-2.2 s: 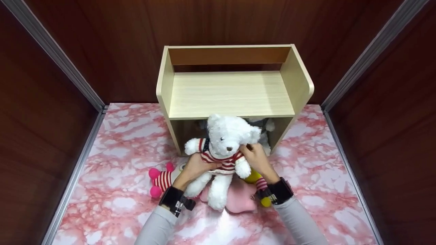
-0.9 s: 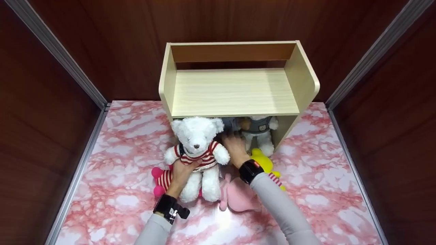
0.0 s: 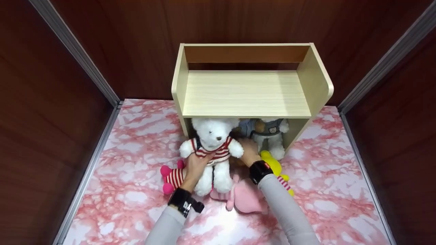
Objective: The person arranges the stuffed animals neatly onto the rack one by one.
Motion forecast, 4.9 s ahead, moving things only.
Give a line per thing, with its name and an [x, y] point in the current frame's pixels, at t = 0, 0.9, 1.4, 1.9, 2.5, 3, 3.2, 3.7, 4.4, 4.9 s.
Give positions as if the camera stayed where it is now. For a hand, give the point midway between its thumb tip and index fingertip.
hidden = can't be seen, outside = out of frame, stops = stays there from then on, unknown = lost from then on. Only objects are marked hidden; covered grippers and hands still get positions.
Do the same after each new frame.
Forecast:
white teddy bear in striped sweater: [212, 151] [214, 133] [212, 130] [212, 130] [212, 132] stops
panda plush with yellow glasses: [178, 178] [178, 178] [178, 178] [178, 178] [178, 178] [178, 178] [178, 178] [178, 178] [179, 186] [189, 185]
left hand: [214, 148] [212, 126] [209, 126] [213, 129] [215, 139] [220, 140] [218, 137] [212, 140] [195, 165] [202, 161]
right hand: [238, 144] [232, 140] [231, 139] [232, 139] [232, 139] [230, 139] [230, 139] [230, 139] [246, 141] [252, 141]

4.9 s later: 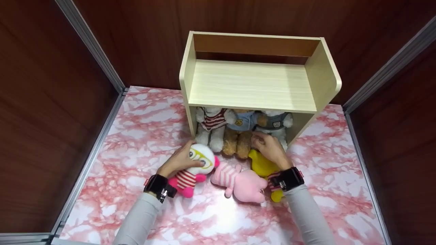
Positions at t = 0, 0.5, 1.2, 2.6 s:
panda plush with yellow glasses: [195, 167] [219, 154] [241, 142] [296, 99]
left hand: [205, 150] [222, 139] [231, 131] [232, 138]
right hand: [255, 134] [242, 134] [255, 127] [294, 107]

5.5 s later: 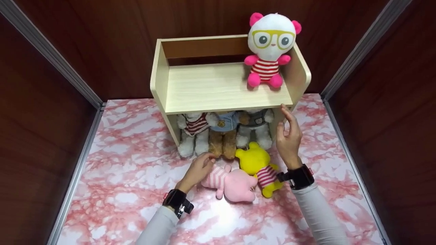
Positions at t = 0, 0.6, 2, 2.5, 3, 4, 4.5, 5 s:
pink frog plush: [229, 183] [228, 184] [229, 146] [233, 132] [229, 121] [231, 77] [230, 56] [226, 53]
left hand: [219, 157] [229, 178] [224, 145] [227, 140] [223, 132] [207, 139] [205, 142] [205, 143]
right hand: [286, 113] [271, 128] [243, 132] [247, 119] [241, 130] [242, 93] [239, 70] [236, 67]

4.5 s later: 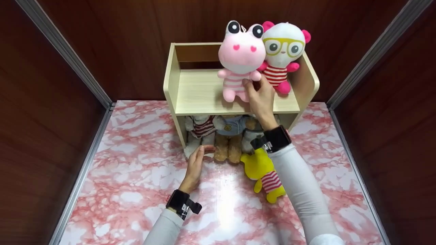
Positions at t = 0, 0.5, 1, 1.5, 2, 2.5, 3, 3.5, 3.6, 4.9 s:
yellow frog plush: [263, 174] [263, 174] [263, 174] [263, 174] [263, 174] [263, 174] [263, 174] [265, 173] [264, 173] [249, 152]
left hand: [211, 144] [211, 145] [211, 147] [211, 148] [211, 148] [210, 148] [210, 149] [211, 149] [211, 149] [225, 148]
right hand: [249, 75] [246, 73] [246, 73] [247, 72] [256, 76] [275, 102] [269, 134] [266, 151] [266, 152] [261, 132]

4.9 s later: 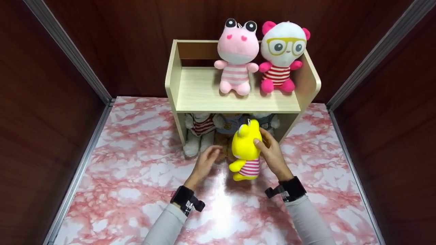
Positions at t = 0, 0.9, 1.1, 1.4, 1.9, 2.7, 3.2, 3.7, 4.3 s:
yellow frog plush: [247, 150] [244, 151] [239, 150] [232, 146] [231, 144] [211, 109] [199, 68] [198, 61] [197, 57]
left hand: [223, 147] [239, 152] [235, 152] [228, 148] [226, 149] [206, 118] [193, 80] [193, 72] [193, 72]

